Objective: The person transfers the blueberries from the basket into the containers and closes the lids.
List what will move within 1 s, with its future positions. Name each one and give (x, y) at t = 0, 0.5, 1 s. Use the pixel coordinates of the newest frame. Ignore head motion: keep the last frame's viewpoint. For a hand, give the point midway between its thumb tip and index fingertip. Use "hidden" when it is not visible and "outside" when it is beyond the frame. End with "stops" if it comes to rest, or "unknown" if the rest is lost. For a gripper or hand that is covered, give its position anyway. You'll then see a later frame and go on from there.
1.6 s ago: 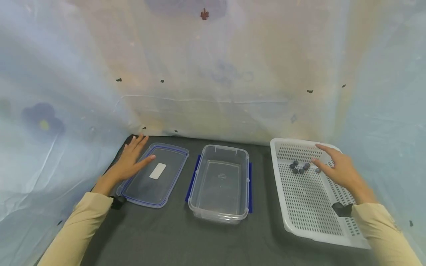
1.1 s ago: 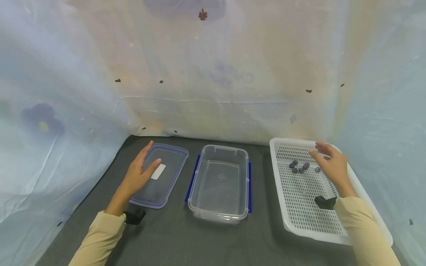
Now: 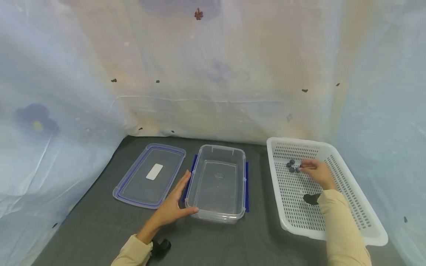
left hand: (191, 192) (197, 194) (200, 190)

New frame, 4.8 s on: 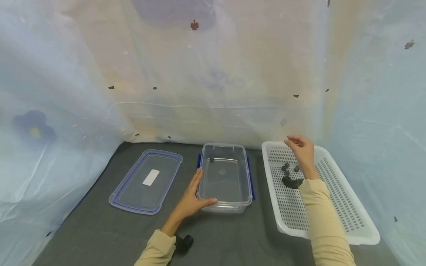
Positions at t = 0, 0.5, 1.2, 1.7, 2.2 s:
blueberry: (287, 173) (287, 173) (287, 173) (290, 147) (278, 132)
right hand: (285, 139) (287, 166) (286, 171) (288, 148) (276, 133)

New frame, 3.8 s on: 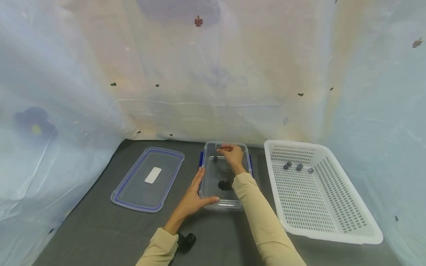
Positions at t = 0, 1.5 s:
blueberry: (219, 148) (223, 160)

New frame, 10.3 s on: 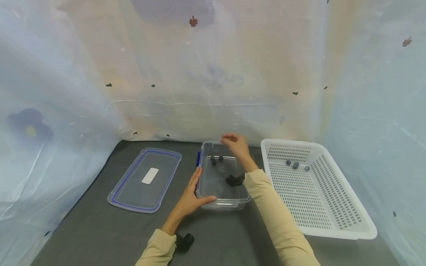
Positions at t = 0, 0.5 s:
right hand: (219, 138) (243, 125)

